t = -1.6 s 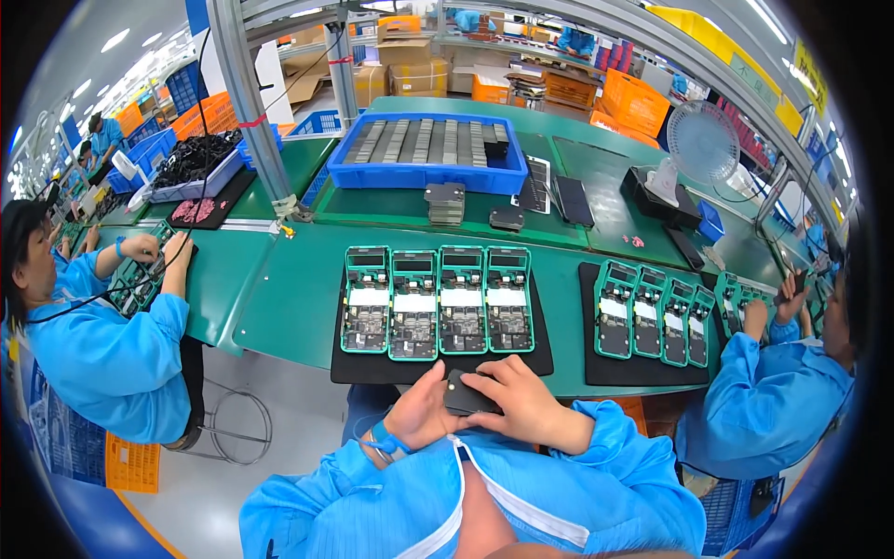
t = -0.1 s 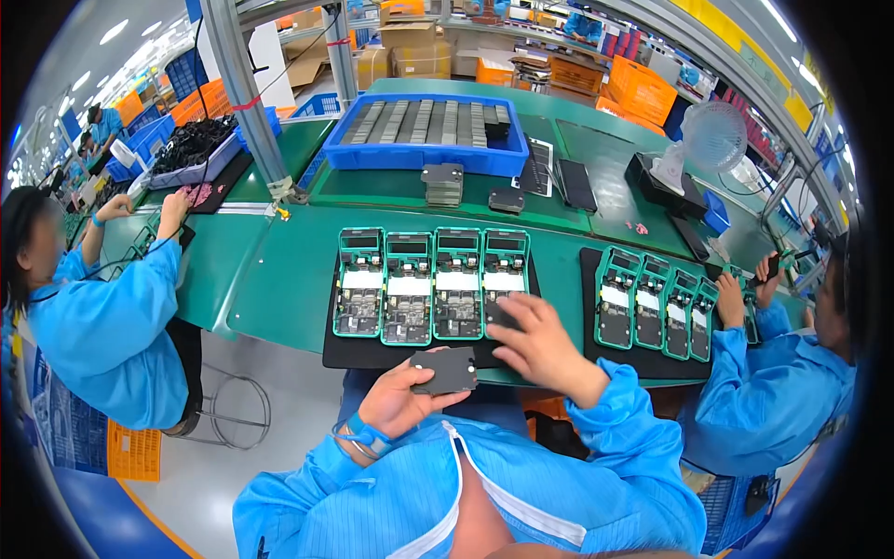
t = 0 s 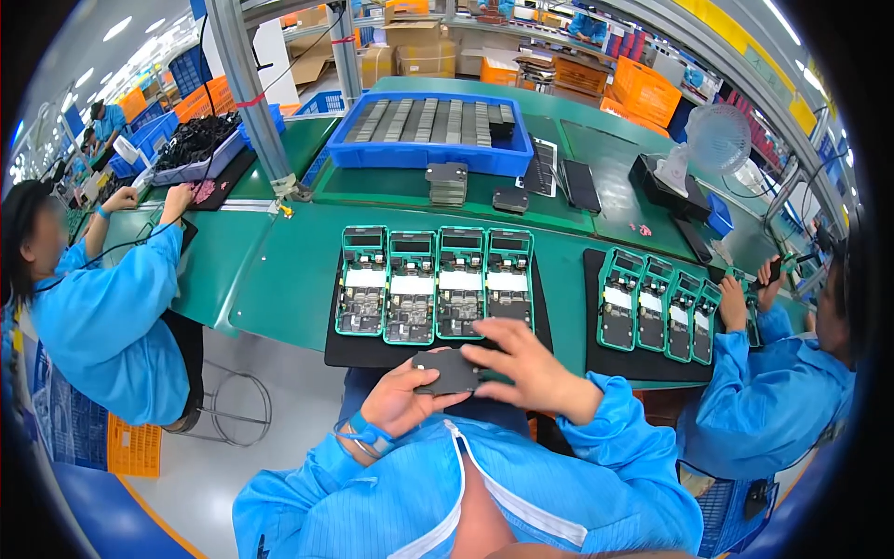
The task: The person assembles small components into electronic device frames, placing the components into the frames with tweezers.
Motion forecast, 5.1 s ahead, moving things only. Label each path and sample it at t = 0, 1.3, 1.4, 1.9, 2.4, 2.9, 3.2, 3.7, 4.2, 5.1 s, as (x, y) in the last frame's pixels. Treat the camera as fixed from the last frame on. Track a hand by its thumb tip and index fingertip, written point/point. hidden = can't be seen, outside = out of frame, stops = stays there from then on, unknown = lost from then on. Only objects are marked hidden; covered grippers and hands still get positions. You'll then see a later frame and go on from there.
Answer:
dark gray cover plate: hidden (412, 368) (411, 366) (411, 322) (412, 324) (410, 318) (410, 318) (410, 318) (410, 318) (419, 313)
dark gray cover plate: hidden hidden hidden hidden hidden hidden (371, 375) (366, 315) (368, 315) (374, 297)
dark gray cover plates: (444, 372) (413, 376) (412, 374) (389, 371) (388, 372) (383, 377) (376, 381) (357, 372) (346, 376) (333, 348)
left hand: (434, 373)/(450, 350) (403, 371)/(419, 351) (402, 370)/(419, 351) (373, 370)/(399, 350) (374, 374)/(398, 354) (374, 375)/(392, 354) (367, 373)/(386, 352) (339, 371)/(360, 354) (329, 374)/(348, 358) (310, 348)/(329, 327)
right hand: (485, 388)/(468, 353) (439, 395)/(416, 365) (436, 397)/(412, 369) (431, 350)/(412, 328) (437, 348)/(416, 330) (415, 383)/(396, 347) (404, 403)/(376, 369) (394, 332)/(375, 311) (388, 380)/(375, 362) (451, 335)/(424, 362)

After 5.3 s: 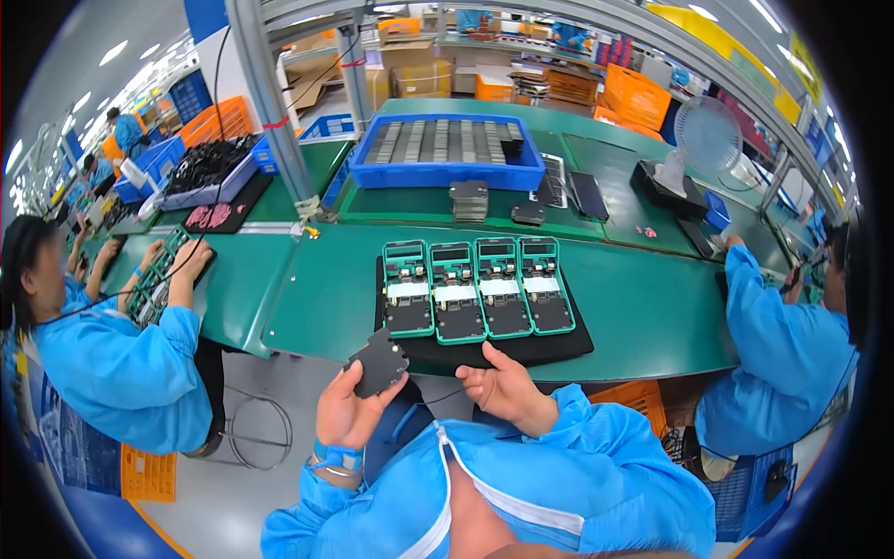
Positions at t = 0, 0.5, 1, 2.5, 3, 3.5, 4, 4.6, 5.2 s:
black mat with four green device frames: (479, 303) (483, 307) (482, 298) (262, 264) stops
black mat with four green device frames: (165, 277) (165, 277) (165, 277) (188, 265) (178, 266) (143, 250) stops
green device frame: hidden hidden hidden (183, 255) (181, 244) (140, 229) stops
dark gray cover plate: (552, 313) (560, 322) (562, 335) hidden hidden (111, 258) stops
dark gray cover plate: (507, 317) (523, 323) (532, 327) hidden hidden (148, 269) stops
dark gray cover plate: (460, 323) (480, 323) (494, 319) hidden hidden (167, 273) stops
dark gray cover plate: (409, 316) (423, 318) (421, 301) (189, 269) stops
dark gray cover plate: hidden hidden hidden hidden hidden (107, 288) (123, 288) (150, 268) (136, 256)
dark gray cover plates: (376, 363) (343, 354) (274, 328) (198, 346) (119, 309) (131, 309) stops
left hand: (357, 364)/(375, 344) (329, 344)/(356, 341) (261, 317)/(286, 320) (186, 345)/(207, 338) (109, 311)/(128, 304) (126, 303)/(142, 301) (133, 304)/(148, 309) stops
right hand: (488, 344)/(458, 364) (520, 345)/(496, 355) (530, 356)/(513, 360) (243, 267)/(246, 269) (228, 285)/(229, 291) (136, 338)/(131, 301) (153, 330)/(147, 303) (181, 305)/(172, 283) (150, 322)/(142, 282)

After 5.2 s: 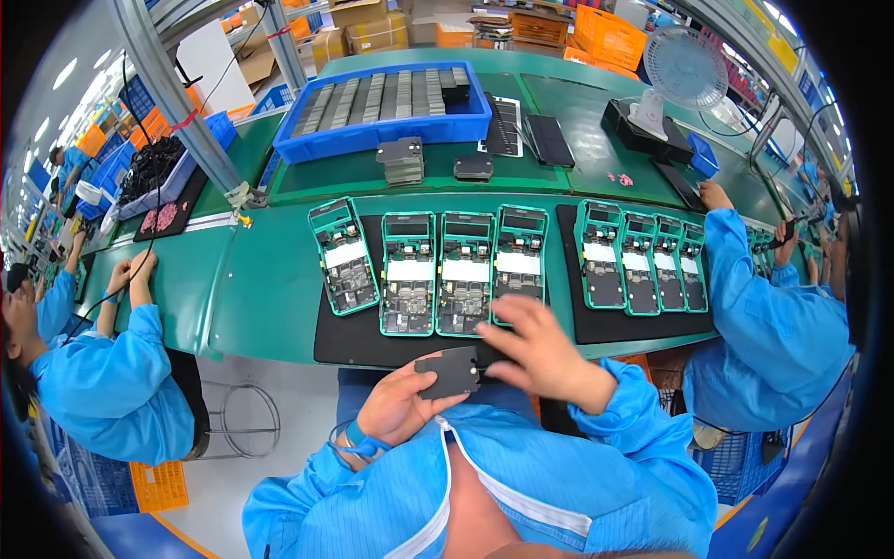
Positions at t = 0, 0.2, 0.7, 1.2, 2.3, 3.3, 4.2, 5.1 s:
dark gray cover plate: hidden (447, 363) (465, 309) (459, 300) stops
dark gray cover plates: (447, 373) (437, 371) (419, 364) (418, 363) (409, 308) stops
left hand: (433, 375)/(456, 355) (426, 364)/(447, 348) (404, 358)/(428, 346) (405, 367)/(432, 343) (334, 287)/(315, 260) (332, 299)/(324, 264) (333, 300)/(325, 264) (339, 298)/(332, 266)
right hand: (495, 374)/(481, 329) (474, 391)/(450, 361) (479, 343)/(459, 315) (445, 388)/(417, 362) (429, 336)/(407, 311) (428, 326)/(404, 307) (422, 368)/(408, 305) (488, 176)/(476, 146)

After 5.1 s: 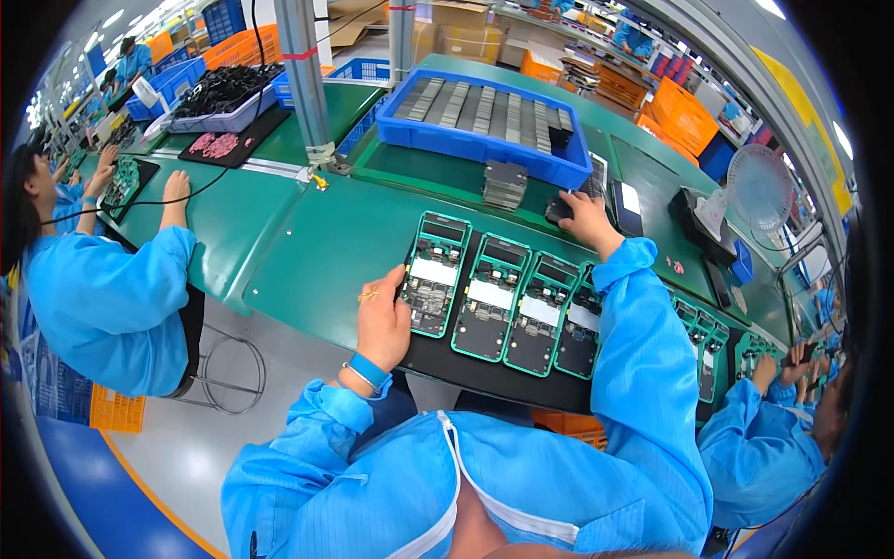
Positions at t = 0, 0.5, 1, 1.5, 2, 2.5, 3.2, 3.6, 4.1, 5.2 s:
black mat with four green device frames: (503, 314) (503, 314) (503, 314) (503, 314) (503, 314) (503, 314) (517, 324) (534, 331) (650, 362) (691, 370)
green device frame: (433, 274) (433, 274) (433, 274) (433, 274) (433, 274) (433, 274) (443, 280) (457, 292) (614, 333) (671, 349)
dark gray cover plate: (576, 355) (576, 355) (576, 355) (576, 355) (576, 355) (576, 355) (587, 361) (603, 367) (695, 387) (728, 402)
dark gray cover plate: (529, 351) (529, 351) (529, 351) (529, 351) hidden hidden (545, 354) (561, 362) hidden (712, 398)
dark gray cover plates: (479, 334) (479, 334) (479, 334) (479, 334) (479, 334) (479, 334) (484, 334) (500, 344) (640, 374) (690, 387)
dark gray cover plate: (560, 208) (563, 203) (430, 307) (430, 310) (433, 313) (433, 313) (432, 314) (448, 325) (606, 362) (667, 376)
left hand: (397, 303)/(401, 269) (398, 299)/(399, 267) (390, 290)/(384, 260) (392, 290)/(388, 264) (402, 292)/(410, 277) (402, 295)/(405, 278) (413, 291)/(392, 265) (424, 305)/(406, 277) (587, 350)/(580, 319) (525, 299)/(613, 322)
right hand: (562, 227)/(560, 194) (556, 218)/(559, 185) (433, 337)/(421, 303) (430, 349)/(424, 304) (486, 380)/(492, 333) (476, 381)/(486, 336) (466, 382)/(480, 336) (473, 390)/(493, 345) (624, 389)/(635, 377) (568, 433)/(582, 405)

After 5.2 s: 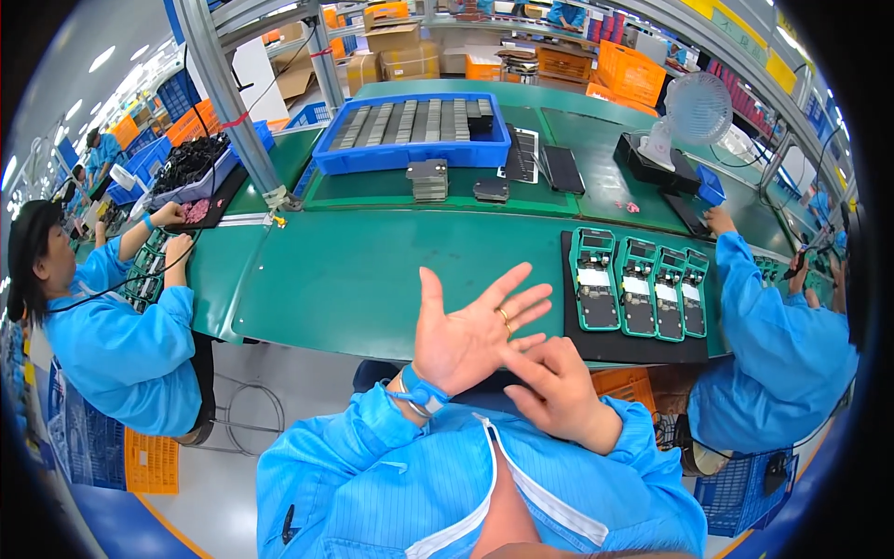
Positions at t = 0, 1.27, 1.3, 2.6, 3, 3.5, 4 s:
left hand: (418, 267)/(530, 270) (429, 279)/(531, 291) (429, 279)/(531, 291) unknown
right hand: (514, 392)/(506, 356) (457, 401)/(442, 364) (458, 403)/(442, 366) (463, 396)/(448, 362) (468, 413)/(456, 393) (465, 382)/(450, 349) (464, 389)/(448, 359)

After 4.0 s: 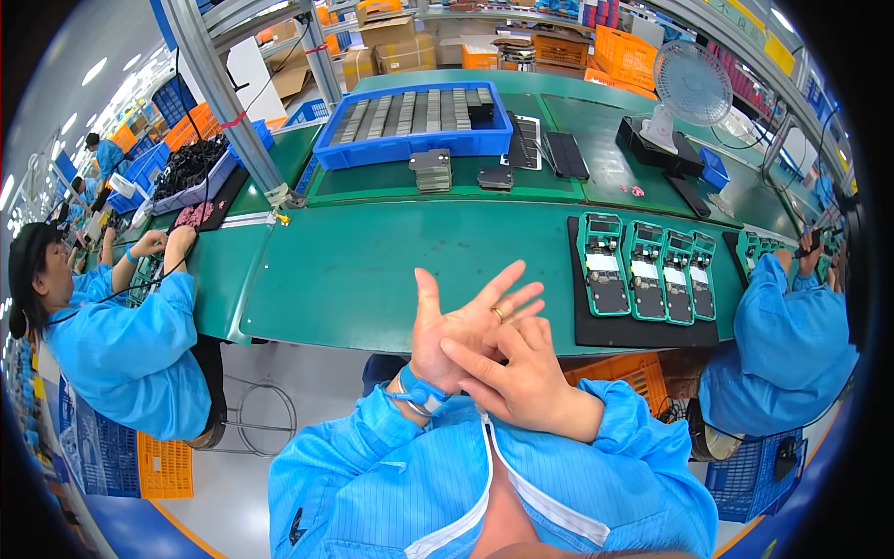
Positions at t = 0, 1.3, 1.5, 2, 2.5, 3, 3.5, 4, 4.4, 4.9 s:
right hand: (464, 388)/(446, 358) (464, 386)/(448, 357) (457, 394)/(448, 362) (444, 376)/(435, 349) (444, 393)/(427, 374) (454, 395)/(434, 372) (440, 381)/(429, 360) (448, 386)/(434, 366) (449, 385)/(437, 369) (456, 405)/(444, 387)

